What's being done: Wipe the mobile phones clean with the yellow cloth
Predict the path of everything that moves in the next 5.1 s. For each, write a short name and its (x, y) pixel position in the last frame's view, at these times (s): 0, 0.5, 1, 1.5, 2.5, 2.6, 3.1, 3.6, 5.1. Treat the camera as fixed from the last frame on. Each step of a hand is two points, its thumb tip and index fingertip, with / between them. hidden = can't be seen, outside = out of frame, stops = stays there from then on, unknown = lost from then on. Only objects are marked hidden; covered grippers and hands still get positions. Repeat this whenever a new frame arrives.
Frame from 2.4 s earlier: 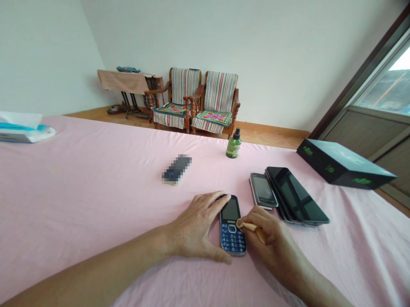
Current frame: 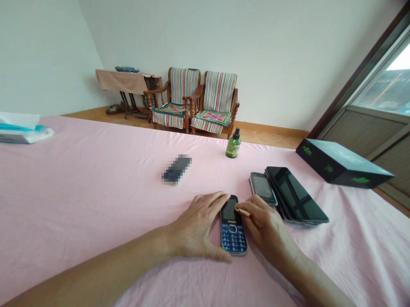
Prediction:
yellow cloth: (242, 211) (249, 229) (244, 228) (237, 228) (243, 236) (246, 228) (237, 227) (246, 233) (234, 253)
right hand: (245, 212)/(237, 220) (250, 231)/(244, 243) (246, 234)/(237, 242) (239, 230)/(231, 242) (245, 231)/(244, 251) (247, 227)/(243, 244) (239, 227)/(235, 241) (247, 236)/(243, 250) (234, 255)/(229, 269)

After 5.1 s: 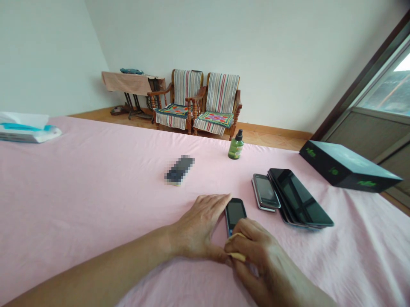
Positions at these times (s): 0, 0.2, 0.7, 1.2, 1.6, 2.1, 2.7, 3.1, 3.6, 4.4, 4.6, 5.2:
blue keypad mobile phone: (236, 218) (238, 231) (240, 232) (236, 223) (234, 210) (232, 203) (236, 213) (241, 207) (235, 218) (250, 215) (233, 220) (234, 216)
yellow cloth: (236, 254) (253, 232) (259, 224) (261, 228) (259, 223) (267, 208) (251, 212) (228, 222) (250, 220) (229, 227) (244, 229) (261, 232)
left hand: (236, 265)/(236, 197) (236, 269)/(235, 197) (235, 274)/(237, 196) (238, 273)/(243, 204) (225, 227)/(241, 203) (218, 212)/(225, 206) (230, 225)/(231, 216) (229, 223)/(231, 216) (227, 225)/(230, 221) (224, 226)/(231, 207) (226, 227)/(233, 211) (218, 221)/(225, 213)
right hand: (237, 256)/(231, 271) (247, 234)/(241, 244) (248, 221)/(242, 224) (248, 219)/(238, 219) (246, 218)/(239, 222) (263, 203)/(253, 197) (251, 212)/(239, 205) (230, 227)/(214, 215) (246, 226)/(231, 211) (232, 233)/(216, 212) (248, 226)/(232, 212) (262, 211)/(252, 202)

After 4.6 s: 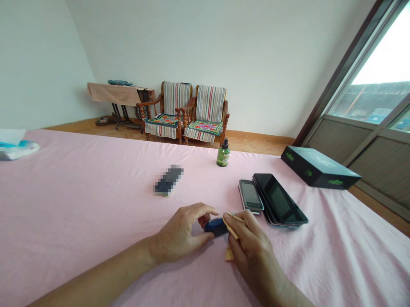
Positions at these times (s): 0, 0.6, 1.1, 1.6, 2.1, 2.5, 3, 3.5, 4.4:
blue keypad mobile phone: (220, 226) (221, 222) (221, 222) (221, 222) (221, 221) (221, 220) (220, 217) (222, 218) (222, 219)
yellow cloth: (231, 234) (246, 235) (248, 244) (246, 235) (246, 236) (248, 242) (246, 243) (244, 232) (246, 232)
left hand: (214, 234)/(220, 217) (206, 228)/(213, 220) (204, 229)/(211, 220) (206, 227)/(212, 220) (207, 227)/(213, 220) (206, 226)/(212, 217) (207, 223)/(211, 214) (209, 228)/(217, 208) (210, 226)/(223, 211)
right hand: (234, 231)/(219, 218) (247, 215)/(238, 207) (244, 219)/(237, 226) (245, 214)/(236, 210) (245, 211)/(237, 210) (248, 223)/(244, 235) (249, 226)/(243, 235) (248, 213)/(238, 210) (247, 212)/(241, 204)

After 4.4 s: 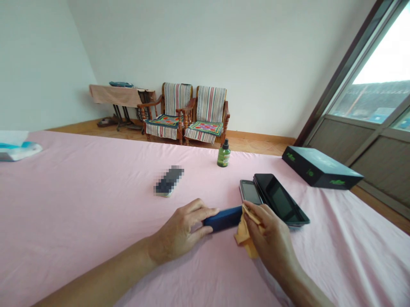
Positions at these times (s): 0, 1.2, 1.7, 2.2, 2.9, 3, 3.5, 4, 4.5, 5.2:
blue keypad mobile phone: (223, 220) (224, 216) (225, 218) (226, 221) (224, 217) (224, 217) (228, 216) (228, 215) (225, 217) (228, 213)
yellow cloth: (247, 233) (249, 238) (259, 248) (265, 248) (253, 228) (253, 227) (250, 225) (251, 219) (236, 222) (211, 238)
left hand: (211, 227)/(224, 212) (205, 223)/(224, 219) (207, 221)/(225, 214) (210, 232)/(218, 219) (217, 225)/(216, 220) (219, 227)/(218, 221) (215, 233)/(220, 226) (216, 234)/(224, 228) (214, 231)/(222, 228) (214, 232)/(222, 210)
right hand: (248, 213)/(241, 204) (243, 215)/(241, 211) (244, 220)/(244, 229) (247, 216)/(246, 230) (250, 210)/(246, 213) (249, 209)/(248, 210) (247, 205)/(249, 209) (246, 197)/(249, 203) (239, 214)/(229, 214) (217, 239)/(203, 243)

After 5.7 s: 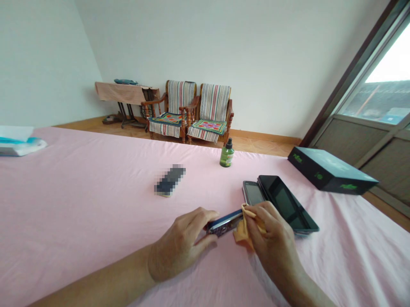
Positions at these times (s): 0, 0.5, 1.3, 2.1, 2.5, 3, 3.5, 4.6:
blue keypad mobile phone: (225, 223) (230, 216) (232, 224) (226, 226) (227, 225) (225, 224) (225, 220) (223, 223)
yellow cloth: (245, 229) (210, 242) (261, 235) (240, 243) (254, 239) (252, 251) (252, 251) (218, 244)
left hand: (214, 235)/(222, 220) (213, 234)/(221, 216) (216, 234)/(219, 231) (215, 235)/(222, 226) (212, 231)/(215, 229) (205, 229)/(211, 221) (206, 220)/(206, 219) (217, 235)/(226, 227)
right hand: (248, 215)/(241, 213) (216, 239)/(201, 241) (259, 210)/(253, 214) (240, 220)/(232, 223) (251, 212)/(246, 218) (254, 225)/(255, 238) (254, 224)/(252, 234) (227, 260)/(211, 242)

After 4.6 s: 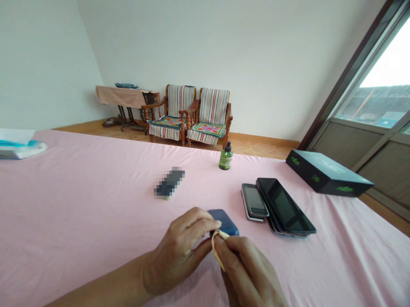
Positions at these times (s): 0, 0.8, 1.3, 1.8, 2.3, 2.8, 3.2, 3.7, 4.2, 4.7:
blue keypad mobile phone: (222, 224) (216, 220) (218, 231) (225, 234) (226, 220) (225, 229) (221, 238) (219, 237) (222, 242) (222, 242)
yellow cloth: (217, 245) (238, 247) (237, 250) (237, 241) (244, 243) (252, 236) (250, 232) (222, 248) (222, 216) (219, 215)
left hand: (217, 236)/(225, 228) (211, 225)/(213, 211) (210, 223)/(213, 213) (221, 245)/(228, 236) (213, 232)/(221, 224) (210, 242)/(222, 238) (217, 269)/(222, 255) (220, 283)/(223, 212) (221, 283)/(224, 215) (223, 281)/(222, 206)
right hand: (226, 261)/(211, 243) (243, 232)/(231, 224) (239, 230)/(229, 223) (241, 246)/(229, 229) (252, 236)/(240, 221) (255, 218)/(247, 214) (256, 216)/(248, 212) (228, 252)/(219, 263) (224, 217)/(219, 227) (225, 220)/(214, 221)

